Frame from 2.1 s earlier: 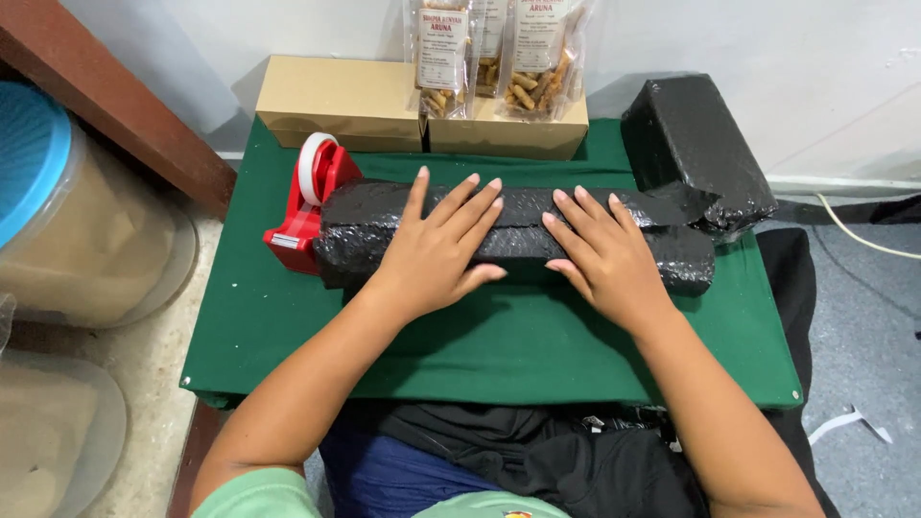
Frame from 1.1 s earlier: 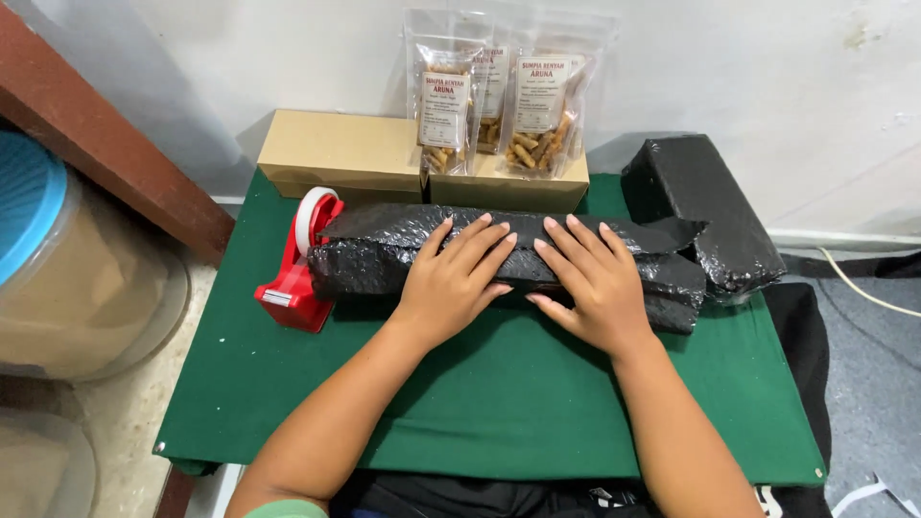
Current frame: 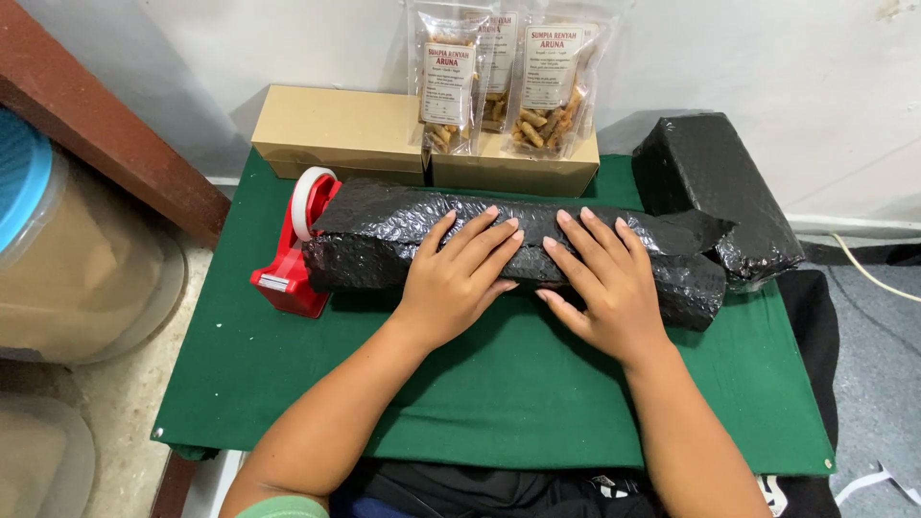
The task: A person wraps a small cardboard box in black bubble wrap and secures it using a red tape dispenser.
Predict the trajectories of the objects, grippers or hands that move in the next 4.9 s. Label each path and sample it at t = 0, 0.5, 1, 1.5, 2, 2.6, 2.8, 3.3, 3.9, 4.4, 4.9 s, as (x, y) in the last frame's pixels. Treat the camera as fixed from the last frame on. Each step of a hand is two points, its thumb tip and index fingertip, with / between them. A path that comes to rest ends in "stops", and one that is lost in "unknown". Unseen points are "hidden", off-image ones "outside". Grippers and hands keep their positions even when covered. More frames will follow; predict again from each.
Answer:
long box in black bubble wrap: (521, 252) (517, 250) (516, 249) (513, 247) (510, 245) (511, 245) (511, 248) (505, 258) (509, 251) (460, 270) (449, 292)
red tape dispenser: (295, 246) (295, 246) (295, 246) (295, 246) (295, 246) (295, 246) (295, 246) (295, 246) (220, 222) (368, 190) (509, 167)
left hand: (521, 280)/(520, 236) (519, 278)/(521, 235) (519, 277)/(520, 235) (519, 281)/(514, 230) (512, 276)/(512, 228) (519, 282)/(509, 220) (496, 261)/(471, 191) (319, 304)/(212, 249) (239, 274)/(172, 249) (364, 272)/(300, 218) (505, 247)/(444, 193)
right hand: (539, 287)/(545, 241) (550, 280)/(568, 230) (549, 282)/(573, 225) (546, 277)/(551, 234) (544, 275)/(551, 231) (539, 277)/(556, 229) (535, 283)/(549, 233) (533, 302)/(544, 248) (538, 286)/(547, 239) (495, 306)/(490, 261) (473, 304)/(513, 240)

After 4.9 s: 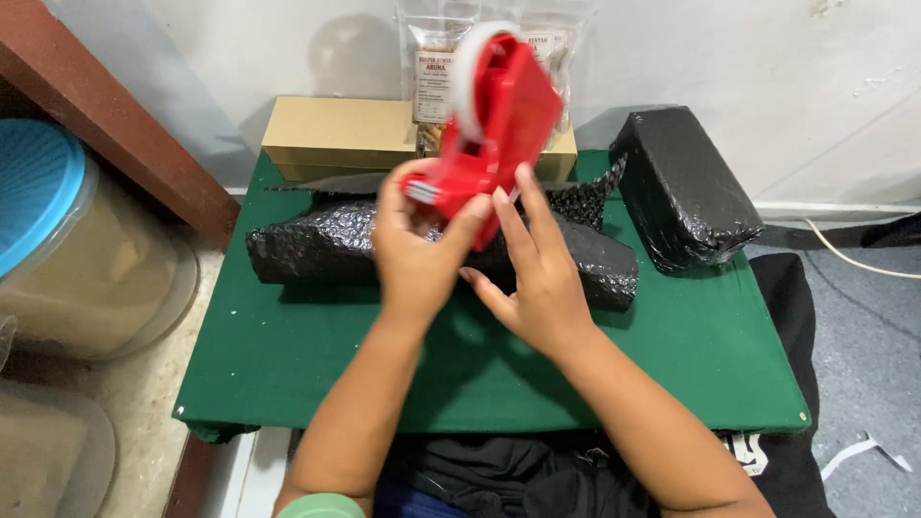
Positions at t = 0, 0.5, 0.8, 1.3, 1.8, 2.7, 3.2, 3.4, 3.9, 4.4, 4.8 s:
long box in black bubble wrap: (443, 245) (440, 236) (441, 239) (432, 241) (420, 250) (413, 250) (411, 247) (408, 247) (410, 240) (418, 247) (419, 241)
red tape dispenser: (489, 137) (626, 202) (646, 233) (651, 248) (627, 214) (570, 200) stops
left hand: (489, 202)/(436, 162) (561, 224)/(548, 163) (512, 284)/(517, 212) (490, 281)/(505, 211) (474, 296)/(490, 223) (451, 299)/(458, 202) (413, 297)/(413, 202) (404, 295)/(404, 212) (420, 282)/(409, 202) (419, 288)/(407, 203) (434, 294)/(424, 203)
right hand: (465, 259)/(494, 192) (618, 240)/(681, 202) (630, 268)/(690, 242) (632, 299)/(690, 276) (614, 261)/(666, 243) (479, 147)/(486, 148) (473, 156)/(478, 146) (463, 167)/(464, 162) (466, 202)/(467, 193) (463, 223)/(463, 220) (476, 205)/(474, 203)

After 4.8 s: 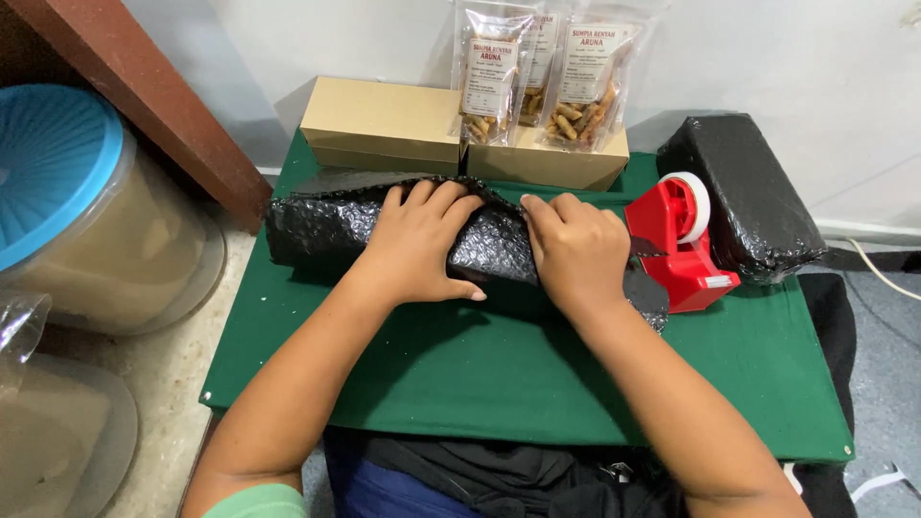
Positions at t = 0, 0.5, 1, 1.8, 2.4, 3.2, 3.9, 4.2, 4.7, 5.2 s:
long box in black bubble wrap: (468, 245) (466, 244) (466, 246) (471, 241) (470, 240) (481, 239) (486, 227) stops
left hand: (479, 301)/(475, 204) (478, 303)/(479, 207) (474, 296)/(466, 212) (467, 284)/(449, 191) (394, 215)/(400, 207) (464, 256)/(458, 216) (465, 249)/(470, 203) (467, 243)/(468, 204) (461, 250)/(470, 208) (462, 252)/(471, 209)
right hand: (532, 211)/(529, 209) (540, 206)/(540, 205) (515, 211)/(518, 209) (523, 248)/(523, 239) (521, 245)/(525, 237) (529, 259)/(526, 217) (633, 233)/(636, 215) (737, 265)/(738, 267) (714, 267)/(707, 268) (725, 263)/(721, 263)

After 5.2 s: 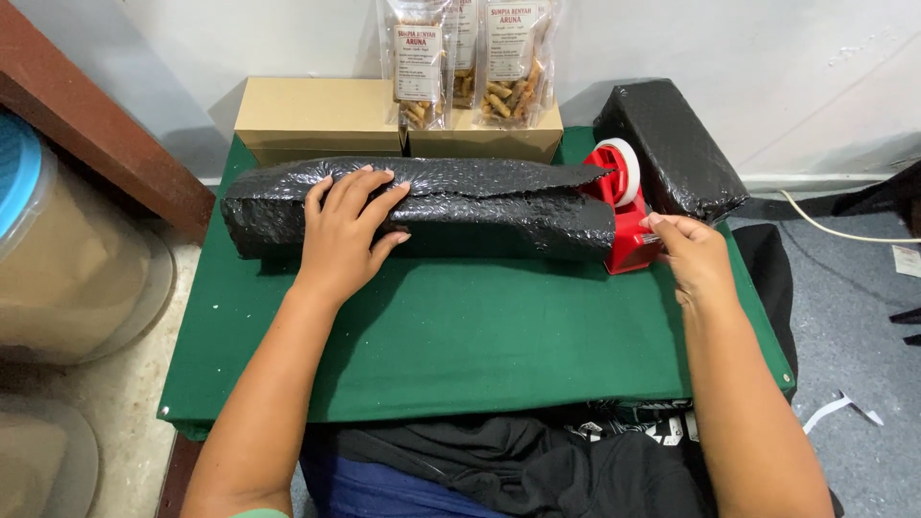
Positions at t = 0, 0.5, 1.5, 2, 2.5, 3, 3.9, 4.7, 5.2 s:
long box in black bubble wrap: (420, 210) (421, 210) (428, 226) (426, 230) (427, 229) (423, 225) stops
strip of clear tape: hidden (665, 247) (657, 259) (653, 291) (561, 257) (412, 202) (426, 195) stops
left hand: (404, 234)/(406, 190) (403, 232)/(403, 190) (414, 250)/(413, 212) (404, 255)/(424, 214) (406, 258)/(427, 220) (431, 251)/(427, 211) (431, 249)/(435, 197) (433, 250)/(436, 215) (435, 251)/(435, 216)
right hand: (653, 218)/(651, 219) (679, 257)/(666, 261) (666, 274)/(660, 284) (674, 286)/(670, 303) (546, 245)/(536, 262) (453, 203)/(447, 216) (464, 210)/(466, 225) (453, 210)/(470, 226) (467, 213)/(475, 229)

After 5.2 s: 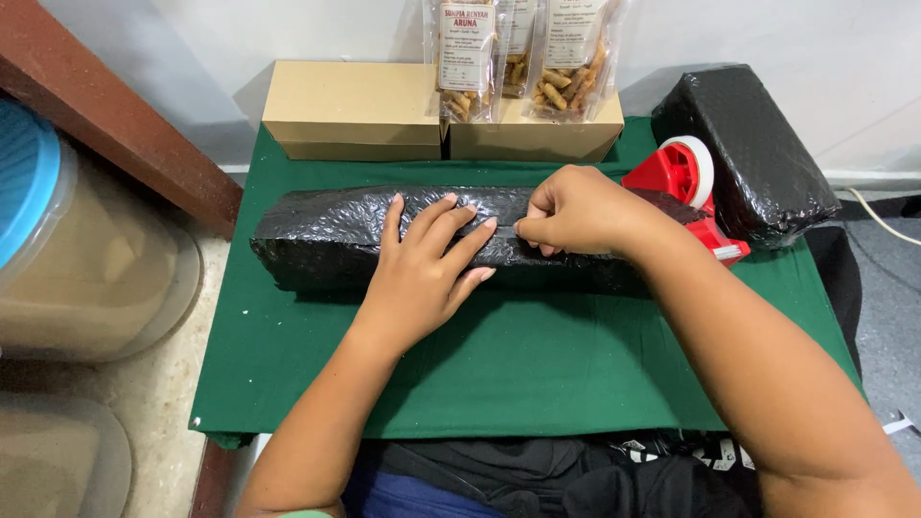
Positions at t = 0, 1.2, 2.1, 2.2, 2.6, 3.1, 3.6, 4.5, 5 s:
left hand: (489, 271)/(490, 231) (489, 271)/(488, 229) (489, 270)/(478, 216) (480, 266)/(460, 205) (463, 277)/(455, 209) (454, 275)/(439, 215) (484, 268)/(455, 207) (663, 325)/(676, 274) (636, 320)/(638, 271)
right hand: (527, 229)/(535, 246) (538, 230)/(592, 253) (545, 231)/(530, 189) (539, 255)/(521, 214) (546, 278)/(525, 219) (740, 224)/(738, 225) (741, 239)/(716, 237) (768, 284)/(756, 282) (747, 295)/(735, 299)

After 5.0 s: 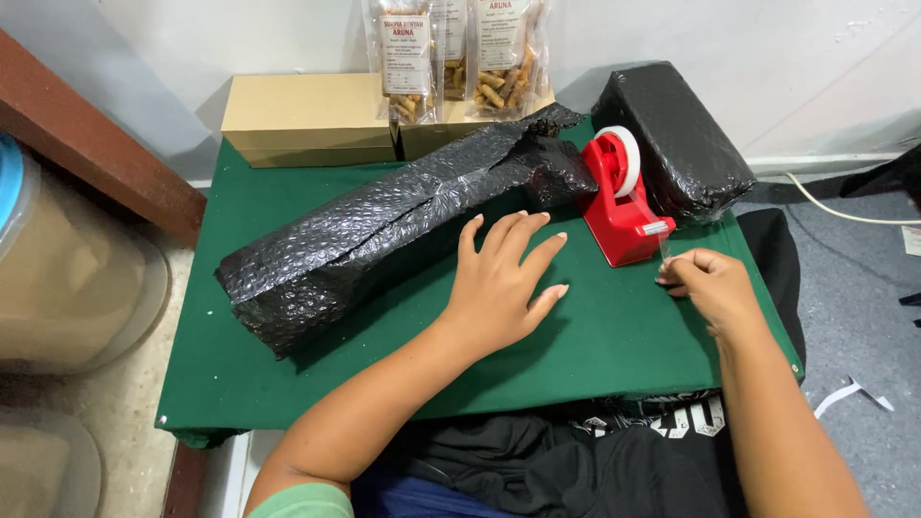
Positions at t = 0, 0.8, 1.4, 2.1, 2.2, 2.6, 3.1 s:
strip of clear tape: (665, 252) (567, 260) (424, 218) (370, 208) (372, 208) (365, 216) (366, 221)
left hand: (561, 287)/(557, 241) (556, 284)/(548, 238) (404, 231)/(412, 228) (358, 231)/(351, 212) (372, 248)/(354, 221) (368, 262)/(354, 230) (366, 258)/(345, 202)
right hand: (673, 265)/(664, 271) (601, 272)/(597, 282) (443, 214)/(453, 228) (390, 194)/(403, 205) (388, 191)/(399, 204) (378, 202)/(388, 216) (387, 210)/(398, 222)

